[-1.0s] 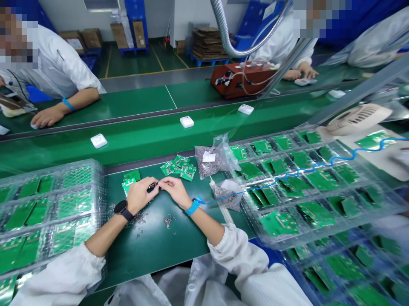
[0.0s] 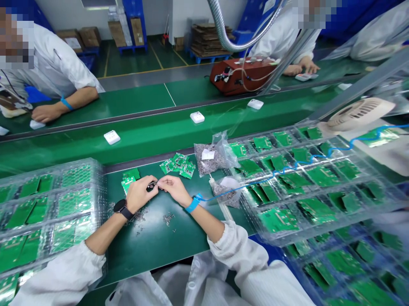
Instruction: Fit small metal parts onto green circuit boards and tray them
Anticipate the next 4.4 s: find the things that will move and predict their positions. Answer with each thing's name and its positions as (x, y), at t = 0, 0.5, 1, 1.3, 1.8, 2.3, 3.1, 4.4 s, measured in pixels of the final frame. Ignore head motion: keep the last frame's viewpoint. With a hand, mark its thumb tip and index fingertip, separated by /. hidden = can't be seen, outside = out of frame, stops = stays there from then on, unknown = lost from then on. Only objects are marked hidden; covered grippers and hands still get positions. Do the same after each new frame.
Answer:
green circuit board: (151, 186) (151, 186) (151, 187) (151, 187) (149, 184) (148, 181) (183, 162) (181, 159)
green circuit board: (127, 184) (127, 184) (127, 184) (127, 184) (127, 184) (127, 184) (133, 187) (136, 177)
green circuit board: (131, 175) (131, 175) (131, 175) (131, 175) (131, 175) (131, 175) (132, 177) (156, 174)
left hand: (156, 184)/(158, 184) (158, 184)/(158, 185) (158, 185)/(159, 186) (159, 185)/(158, 185) (158, 181)/(158, 180) (156, 177)/(154, 172) (137, 173)/(139, 171) (131, 164)/(139, 167)
right hand: (157, 183)/(158, 184) (157, 182)/(160, 183) (158, 183)/(159, 184) (159, 180)/(159, 184) (159, 179)/(158, 184) (153, 191)/(154, 194) (182, 167)/(179, 170) (152, 195)/(154, 196)

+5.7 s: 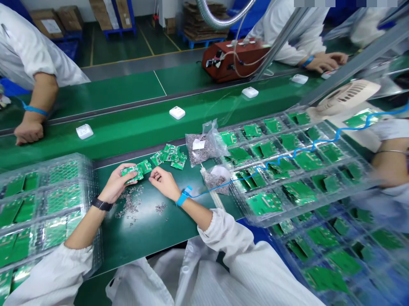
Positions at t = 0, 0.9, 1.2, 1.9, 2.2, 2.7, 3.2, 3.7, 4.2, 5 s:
green circuit board: (131, 174) (136, 177) (135, 178) (136, 181) (137, 181) (136, 180) (139, 177) (141, 180) stops
left hand: (139, 172)/(135, 166) (141, 170)/(135, 175) (143, 172)/(135, 176) (142, 175)/(136, 176) (143, 177)/(139, 178) (142, 175)/(139, 175) (145, 177)/(139, 179) (148, 180)/(143, 180) stops

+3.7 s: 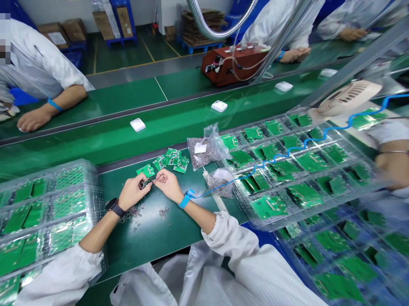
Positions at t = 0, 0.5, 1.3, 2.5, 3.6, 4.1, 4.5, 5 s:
green circuit board: (144, 184) (145, 182) (147, 182) (146, 174) (155, 181) (156, 187) (151, 181) (142, 179)
left hand: (151, 184)/(146, 184) (151, 184)/(147, 182) (151, 184)/(148, 184) (153, 179)/(148, 174) (160, 186)/(159, 178) (160, 191)/(159, 183) (154, 183)/(152, 177) (148, 179)/(145, 177)
right hand: (153, 180)/(157, 179) (154, 179)/(158, 179) (154, 180)/(159, 180) (174, 201)/(171, 200) (172, 212)/(173, 216) (173, 200)/(174, 202) (155, 188)/(158, 188) (146, 178)/(149, 180)

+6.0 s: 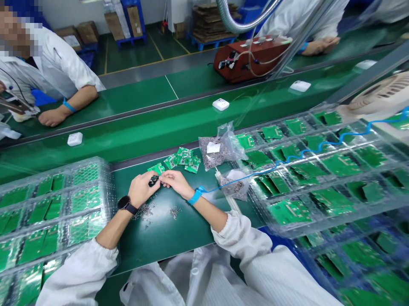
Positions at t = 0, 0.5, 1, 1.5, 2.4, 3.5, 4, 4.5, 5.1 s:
green circuit board: (153, 180) (154, 181) (154, 181) (155, 181) (167, 162) (172, 158) stops
left hand: (159, 179)/(158, 179) (159, 180)/(156, 182) (159, 180)/(156, 183) (160, 180)/(157, 184) (155, 172)/(158, 168) (150, 170)/(149, 165) (154, 173)/(154, 168) unknown
right hand: (158, 177)/(161, 180) (160, 178)/(160, 180) (161, 178)/(161, 180) (159, 177)/(162, 180) (168, 167)/(164, 172) (154, 197)/(157, 195) (152, 193)/(154, 190) (152, 189)/(157, 187) (157, 197)/(158, 196)

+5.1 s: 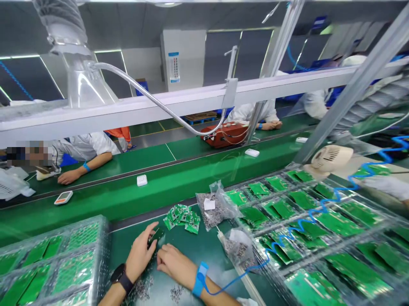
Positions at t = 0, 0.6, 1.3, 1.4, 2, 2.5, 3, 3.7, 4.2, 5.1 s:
green circuit board: (155, 235) (157, 239) (151, 235) (150, 233) (144, 239) (141, 244) (147, 241) (154, 240) (150, 234) (155, 242)
left hand: (155, 240)/(159, 224) (157, 240)/(160, 236) (154, 233)/(153, 229) (151, 230)/(150, 225) (145, 227)/(147, 226) (148, 230)/(150, 225) (144, 231)/(151, 228) (160, 241)/(158, 235) (154, 232)/(150, 233) (158, 243)/(163, 238)
right hand: (157, 269)/(158, 267) (162, 262)/(159, 261) (161, 253)/(156, 254) (159, 252)/(155, 253) (157, 250)/(155, 249) (157, 252)/(154, 253) (161, 247)/(157, 247) (161, 243)/(165, 237) (162, 240)/(166, 237) (164, 240)/(172, 242)

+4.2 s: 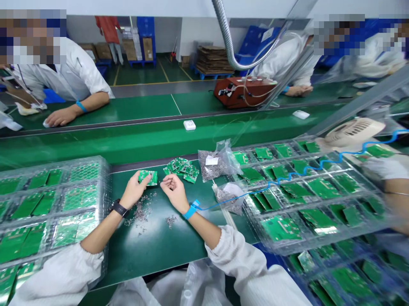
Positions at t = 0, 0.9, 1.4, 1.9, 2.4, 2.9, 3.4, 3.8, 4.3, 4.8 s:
green circuit board: (148, 178) (153, 185) (153, 186) (154, 187) (152, 181) (152, 184) stops
left hand: (153, 176)/(149, 178) (156, 186)/(160, 182) (157, 187)/(159, 188) (158, 189)/(162, 185) (155, 182)/(158, 178) (158, 185)/(157, 184) (159, 188)/(157, 185) (157, 187)/(154, 186) stops
right hand: (161, 183)/(164, 181) (162, 184)/(169, 185) (161, 184)/(168, 187) (161, 185)/(167, 188) (160, 185)/(163, 184) (171, 211)/(174, 212) (162, 192)/(164, 196) (157, 182)/(158, 187) (159, 181)/(160, 187) (161, 186)/(160, 187)

